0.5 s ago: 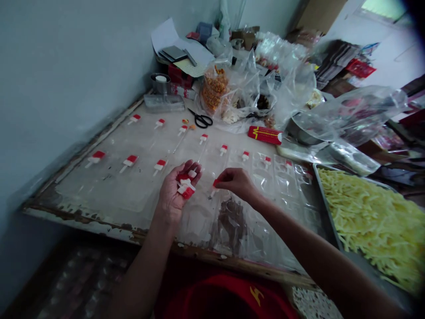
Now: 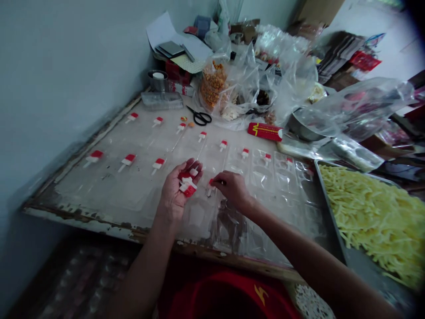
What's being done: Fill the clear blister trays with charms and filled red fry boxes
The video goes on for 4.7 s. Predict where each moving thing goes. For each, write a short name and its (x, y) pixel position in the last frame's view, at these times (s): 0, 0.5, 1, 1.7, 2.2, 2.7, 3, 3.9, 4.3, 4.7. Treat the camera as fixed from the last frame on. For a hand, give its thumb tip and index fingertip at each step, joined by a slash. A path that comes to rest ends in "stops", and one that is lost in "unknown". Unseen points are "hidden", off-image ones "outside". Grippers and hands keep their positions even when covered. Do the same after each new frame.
bunch of red and white mini brushes: (188, 184) (195, 190) (220, 188) (226, 190) (237, 194) (246, 190) (250, 190) (276, 190) (292, 196) hidden
red and white mini brush: hidden hidden (230, 180) (237, 191) hidden hidden hidden hidden (245, 189) (245, 189)
red and white mini brush: hidden hidden hidden hidden hidden (279, 197) (268, 200) stops
red and white mini brush: hidden hidden hidden hidden hidden hidden hidden (323, 217) (293, 202) hidden
left hand: (187, 165)/(191, 161) (195, 169)/(200, 165) (221, 169)/(224, 165) (224, 166)/(235, 163) (236, 164)/(252, 168) (242, 165)/(252, 167) (248, 165)/(258, 166) (271, 171)/(281, 176) (287, 175)/(297, 183) (294, 179)/(308, 187)
right hand: (213, 184)/(213, 185) (216, 187)/(216, 183) (246, 181)/(237, 181) (243, 204)/(243, 205) (244, 208)/(236, 200) (280, 195)/(277, 195) (272, 199)/(271, 201) (325, 213)/(318, 207) (297, 203)/(294, 203) (299, 208)/(293, 197)

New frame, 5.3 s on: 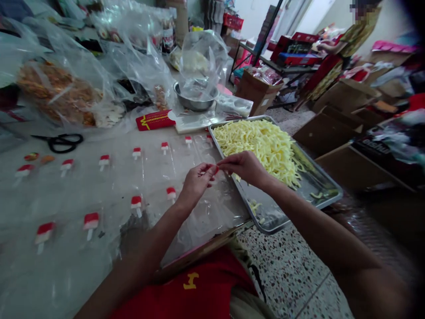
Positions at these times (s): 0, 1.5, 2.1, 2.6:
left hand: (217, 168)/(216, 169) (227, 181)/(228, 176) (225, 176)/(227, 175) (219, 171)/(220, 171)
right hand: (221, 164)/(218, 165) (271, 161)/(265, 160) (265, 160)/(262, 160) (251, 32)/(252, 23)

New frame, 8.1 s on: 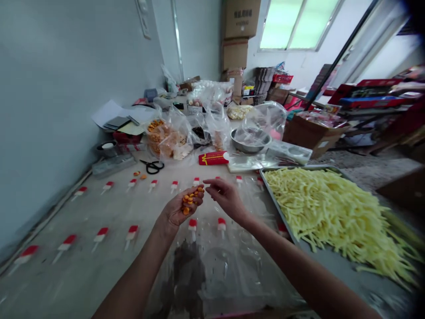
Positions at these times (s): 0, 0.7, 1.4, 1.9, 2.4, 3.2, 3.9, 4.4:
handful of orange charms: (191, 200) (216, 207) (210, 192) (214, 191) (218, 199) (202, 189) (204, 195) (177, 186)
small orange charm: hidden hidden hidden hidden hidden (229, 188) (252, 193) (252, 193)
left hand: (196, 190)/(199, 187) (224, 200)/(224, 200) (215, 186)/(220, 183) (218, 185)/(224, 182) (222, 191)/(226, 188) (205, 180)/(208, 174) (203, 189)/(204, 182) (177, 178)/(179, 171)
right hand: (206, 188)/(202, 184) (233, 204)/(224, 200) (254, 188)/(253, 188) (251, 191)/(253, 190) (226, 189)/(225, 191) (228, 186)/(230, 185) (205, 205)/(203, 203) (208, 189)/(208, 187)

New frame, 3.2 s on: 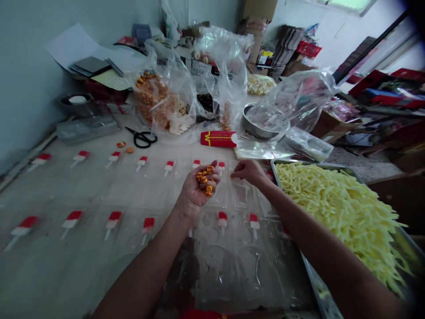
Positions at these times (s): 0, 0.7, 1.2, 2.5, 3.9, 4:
handful of orange charms: (206, 179) (206, 186) (172, 171) (151, 169) (113, 188) (107, 190)
small orange charm: (232, 176) (259, 187) stops
left hand: (210, 168)/(215, 161) (206, 178)/(209, 170) (174, 162)/(177, 152) (151, 162)/(148, 157) (117, 178)/(117, 170) (111, 179)/(113, 171)
right hand: (233, 175)/(235, 173) (210, 205)/(209, 202) (210, 177)/(211, 174) (180, 169)/(185, 165) (154, 173)/(153, 172) (155, 174)/(154, 173)

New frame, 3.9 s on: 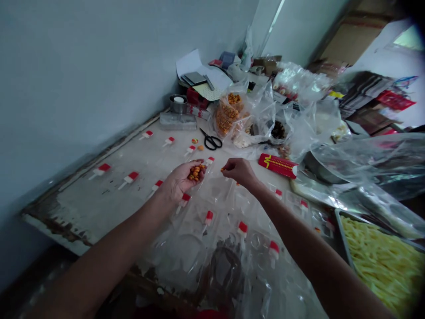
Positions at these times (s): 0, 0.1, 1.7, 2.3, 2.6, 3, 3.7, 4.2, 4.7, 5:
handful of orange charms: (196, 173) (192, 173) hidden (163, 166) (162, 170) (139, 162) (143, 163) (141, 174) stops
small orange charm: (222, 171) (218, 173) (212, 177) stops
right hand: (224, 173)/(224, 172) (223, 174)/(222, 173) (192, 170)/(191, 169) (191, 164)/(195, 163) (175, 167)/(172, 164) (173, 148)/(172, 147) (169, 150)/(170, 148) (150, 166)/(144, 163) (153, 168)/(146, 168) (147, 161)/(154, 160)

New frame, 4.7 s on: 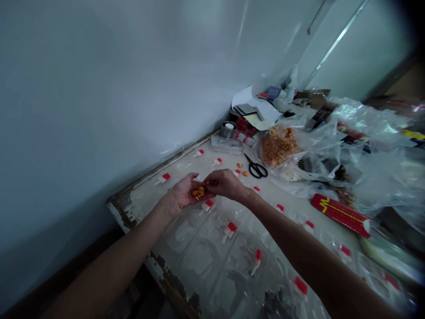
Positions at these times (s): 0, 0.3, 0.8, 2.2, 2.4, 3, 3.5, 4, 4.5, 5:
handful of orange charms: (198, 190) (199, 191) (178, 177) (178, 170) (153, 166) (140, 181) (147, 196) (139, 206) (97, 219) (112, 212)
small orange charm: hidden hidden hidden hidden hidden hidden (148, 183) (153, 191) (145, 174) (146, 177)
right hand: (209, 186)/(204, 184) (209, 179)/(212, 178) (202, 157)/(203, 158) (186, 157)/(187, 158) (185, 148)/(185, 148) (184, 151)/(185, 150) (149, 182)/(146, 178) (153, 190)/(156, 186) (146, 175)/(144, 171) (147, 173)/(146, 172)

